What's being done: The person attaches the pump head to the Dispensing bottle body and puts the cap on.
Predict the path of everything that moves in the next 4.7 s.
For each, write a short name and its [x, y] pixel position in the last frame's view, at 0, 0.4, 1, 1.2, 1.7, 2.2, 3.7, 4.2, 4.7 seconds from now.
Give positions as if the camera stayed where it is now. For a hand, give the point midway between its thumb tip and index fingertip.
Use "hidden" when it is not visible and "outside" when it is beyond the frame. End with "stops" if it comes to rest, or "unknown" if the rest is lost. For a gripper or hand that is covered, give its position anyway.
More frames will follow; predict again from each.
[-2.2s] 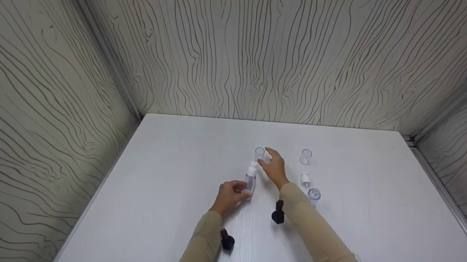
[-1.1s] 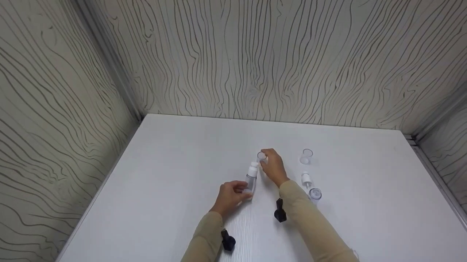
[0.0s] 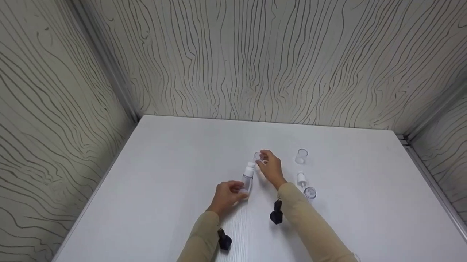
clear plastic cap: [258, 157] [259, 157] [261, 162] [262, 163] [263, 163] [267, 160] [269, 162] [266, 164] [262, 169]
right hand: [264, 163] [264, 163] [266, 169] [267, 170] [270, 170] [277, 164] [280, 166] [276, 168] [273, 171]

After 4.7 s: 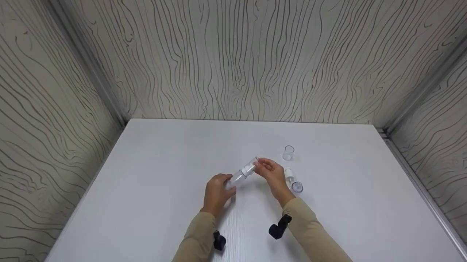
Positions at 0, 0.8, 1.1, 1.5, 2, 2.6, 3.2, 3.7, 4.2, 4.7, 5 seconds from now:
clear bottle with white pump: [238, 178] [239, 178] [240, 179] [240, 180] [240, 182] [239, 182] [239, 177] [238, 175] [233, 172] [228, 171] [224, 170]
clear plastic cap: [251, 166] [249, 168] [250, 169] [250, 170] [251, 172] [250, 173] [249, 166] [247, 163] [239, 158] [231, 157] [227, 158]
left hand: [240, 188] [242, 188] [243, 189] [242, 190] [243, 191] [242, 192] [243, 188] [241, 186] [237, 183] [233, 181] [230, 180]
right hand: [261, 168] [259, 171] [260, 173] [260, 174] [260, 176] [259, 176] [259, 175] [260, 180] [260, 186] stops

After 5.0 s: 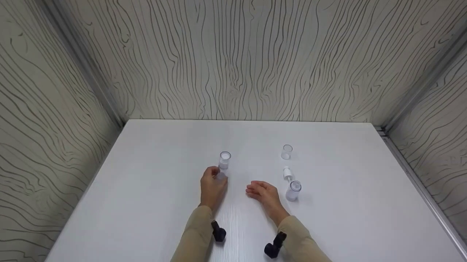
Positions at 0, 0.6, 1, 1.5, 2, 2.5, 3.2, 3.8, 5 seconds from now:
left hand: [229, 179] [226, 176] [226, 175] [225, 175] [224, 175] [222, 181] [226, 187] [243, 192] [289, 202]
right hand: [257, 189] [257, 189] [257, 189] [256, 190] [256, 192] [260, 200] [270, 186] [291, 171] [305, 180]

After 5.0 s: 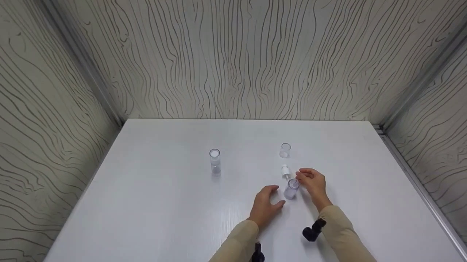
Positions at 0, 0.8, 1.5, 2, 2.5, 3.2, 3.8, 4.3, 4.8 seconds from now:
clear bottle body: [291, 188] [291, 188] [290, 188] [283, 186] [267, 183] [249, 185] [245, 185] stops
left hand: [287, 200] [298, 193] [297, 194] [290, 193] [274, 189] [255, 192] [251, 191] stops
right hand: [304, 178] [303, 180] [301, 180] [301, 181] [298, 180] [294, 178] stops

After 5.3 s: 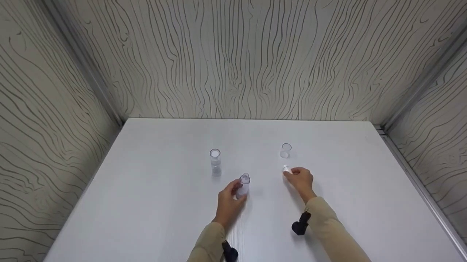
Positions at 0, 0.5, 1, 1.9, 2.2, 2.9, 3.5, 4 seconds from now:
white pump head: [287, 170] [286, 172] [282, 172] [275, 171] [272, 171] [269, 169] [265, 169] [262, 170]
right hand: [293, 179] [291, 180] [286, 180] [279, 179] [276, 178] [274, 175] [270, 175] [267, 177]

